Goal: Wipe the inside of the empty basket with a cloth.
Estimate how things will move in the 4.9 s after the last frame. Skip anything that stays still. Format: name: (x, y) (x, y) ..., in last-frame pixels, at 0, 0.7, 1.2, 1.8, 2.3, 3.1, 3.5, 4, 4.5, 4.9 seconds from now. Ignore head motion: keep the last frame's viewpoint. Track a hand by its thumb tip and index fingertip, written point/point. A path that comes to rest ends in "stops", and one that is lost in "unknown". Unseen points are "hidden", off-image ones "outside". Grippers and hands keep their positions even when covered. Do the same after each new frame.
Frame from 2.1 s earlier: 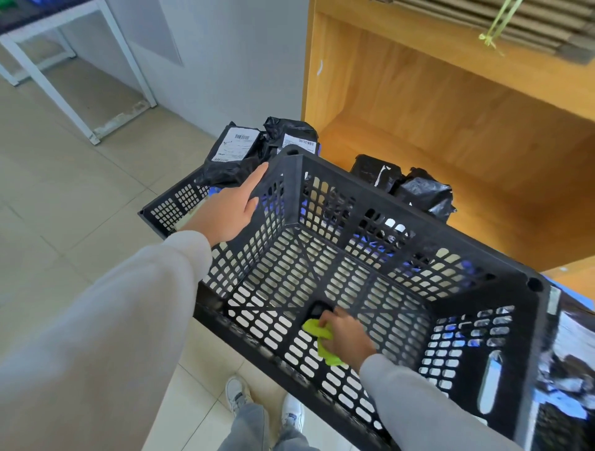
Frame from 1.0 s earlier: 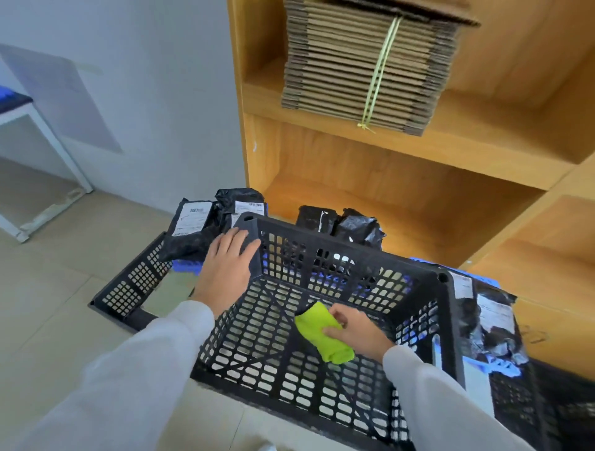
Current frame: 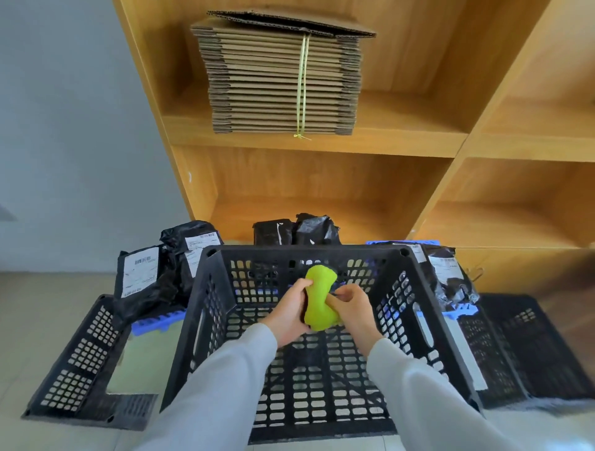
black plastic basket: (314, 342) (307, 331) (311, 323) (306, 329) (310, 326) (314, 321) (318, 318) (314, 323) (317, 324) (320, 320)
lime green cloth with black trim: (320, 298) (330, 299) (334, 303) (354, 359) (339, 417) (347, 345) (356, 305) (361, 342) (390, 414) (381, 398)
left hand: (313, 282)/(325, 286) (338, 305)/(329, 292) (309, 325)/(328, 307) (338, 368)/(353, 358) (360, 419)/(359, 411) (353, 339)/(352, 332) (331, 305)/(350, 300) (338, 353)/(358, 351) (368, 403)/(383, 407) (382, 388)/(389, 386)
right hand: (324, 298)/(333, 294) (409, 299)/(411, 275) (413, 297)/(412, 275) (413, 291)/(414, 273) (417, 291)/(416, 274) stops

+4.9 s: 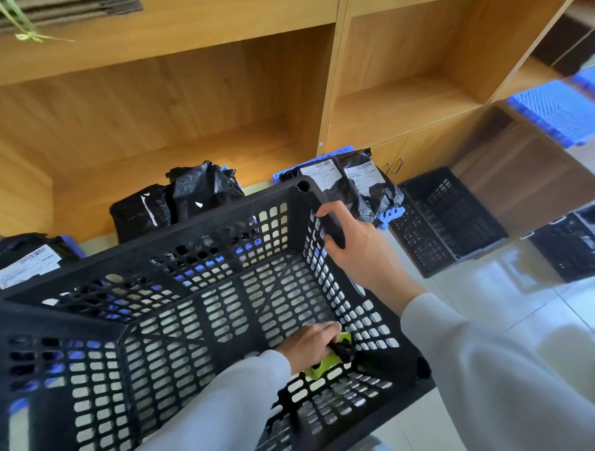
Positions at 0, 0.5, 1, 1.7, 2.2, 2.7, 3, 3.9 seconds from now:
black plastic basket: (214, 330) (218, 323) (222, 320) (217, 322) (209, 336) (207, 335) (219, 340) (220, 346)
lime green cloth with black trim: (329, 356) (315, 321) (294, 283) (299, 271) (323, 323) (328, 374) (288, 358) (198, 334)
left hand: (328, 343)/(333, 340) (313, 306)/(316, 305) (279, 279)/(299, 264) (289, 288)/(302, 283) (299, 329)/(320, 334) (339, 366)/(333, 348) (301, 342)/(291, 325) (156, 304)/(196, 296)
right hand: (330, 233)/(322, 213) (329, 234)/(322, 213) (328, 234)/(321, 213) (330, 234)/(322, 213) (329, 235)/(322, 214) (329, 234)/(323, 214) (332, 244)/(321, 216) (195, 323)/(209, 302)

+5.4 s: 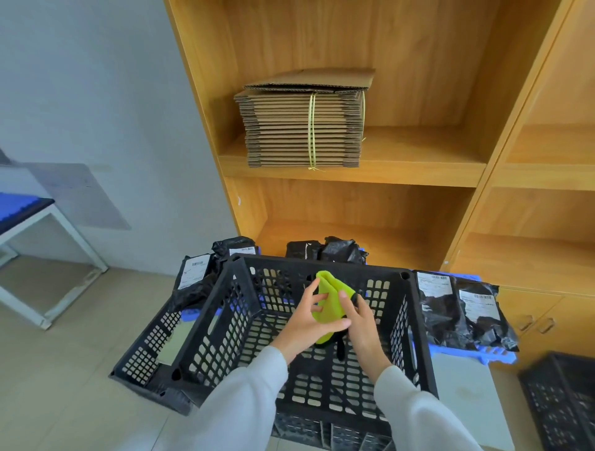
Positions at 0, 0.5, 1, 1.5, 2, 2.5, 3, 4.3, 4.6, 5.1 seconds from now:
lime green cloth with black trim: (332, 305) (328, 280) (320, 277) (319, 266) (322, 247) (324, 245) (318, 240) (285, 318) (298, 310) (367, 286)
left hand: (351, 318)/(323, 277) (318, 296)/(309, 285) (271, 264)/(266, 263) (275, 249)/(271, 251) (275, 231)/(269, 235) (276, 237)/(269, 234) (268, 233)/(262, 224) (272, 289)/(275, 289) (282, 286)/(278, 290) (364, 292)/(363, 269)
right hand: (342, 291)/(334, 294) (329, 286)/(326, 284) (358, 262)/(371, 261) (360, 242)/(360, 249) (361, 230)/(365, 234) (366, 227)/(370, 230) (361, 225)/(375, 221) (271, 303)/(277, 289) (300, 295)/(313, 290) (373, 299)/(379, 276)

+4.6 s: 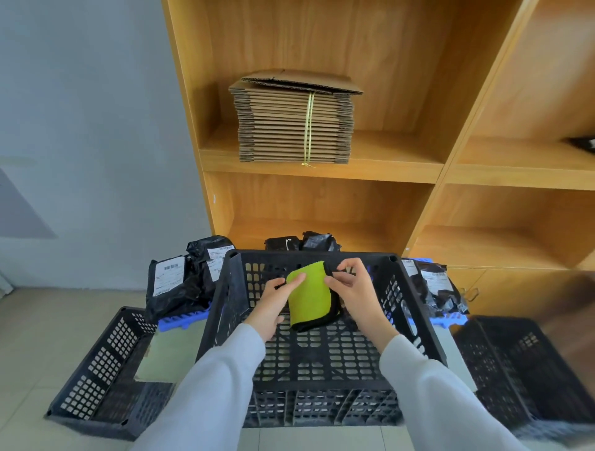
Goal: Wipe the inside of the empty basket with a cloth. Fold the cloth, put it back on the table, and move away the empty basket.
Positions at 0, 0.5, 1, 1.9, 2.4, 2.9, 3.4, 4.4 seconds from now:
black plastic basket: (316, 337) (316, 337) (316, 337) (312, 326) (317, 320) (321, 330) (321, 336) (326, 329)
lime green cloth with black trim: (311, 297) (374, 267) (436, 270) (416, 353) stops
left hand: (307, 272)/(292, 280) (386, 270)/(380, 250) (442, 276)/(435, 253) (420, 281)/(414, 261) (424, 283)/(415, 264) (368, 278)/(363, 261) (251, 289)/(254, 273) (222, 280)/(215, 271)
right hand: (327, 279)/(338, 273) (392, 276)/(393, 256) (469, 273)/(464, 256) (441, 346)/(428, 334) (449, 339)/(442, 333) (433, 306)/(430, 301) (416, 306)/(413, 305) (430, 294)/(423, 289)

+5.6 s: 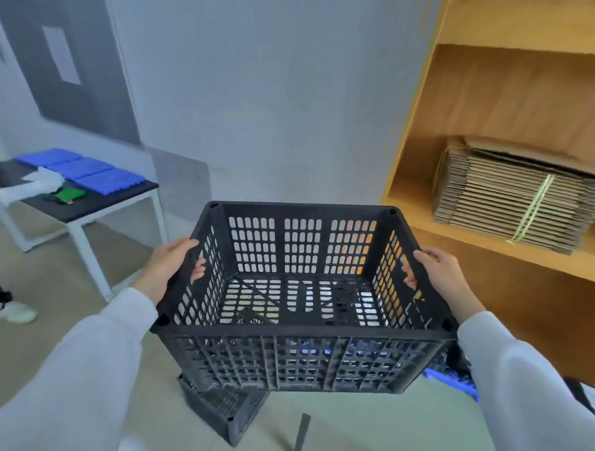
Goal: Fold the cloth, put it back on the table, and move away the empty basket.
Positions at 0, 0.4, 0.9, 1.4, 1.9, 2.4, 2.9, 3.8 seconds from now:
black plastic basket: (302, 298) (226, 274) (205, 266) (215, 287) (226, 319) (232, 330) stops
left hand: (200, 243)/(196, 239) (116, 239)/(109, 234) (117, 249)/(110, 249) (149, 284)/(149, 285) (170, 322)/(171, 325) (178, 337)/(175, 340) (175, 317)/(167, 308) (174, 344)/(164, 335)
right hand: (416, 253)/(412, 256) (318, 223)/(316, 227) (274, 227)/(273, 229) (269, 256)/(272, 257) (273, 288)/(276, 288) (276, 300)/(279, 296) (283, 318)/(292, 314) (285, 302)/(288, 297)

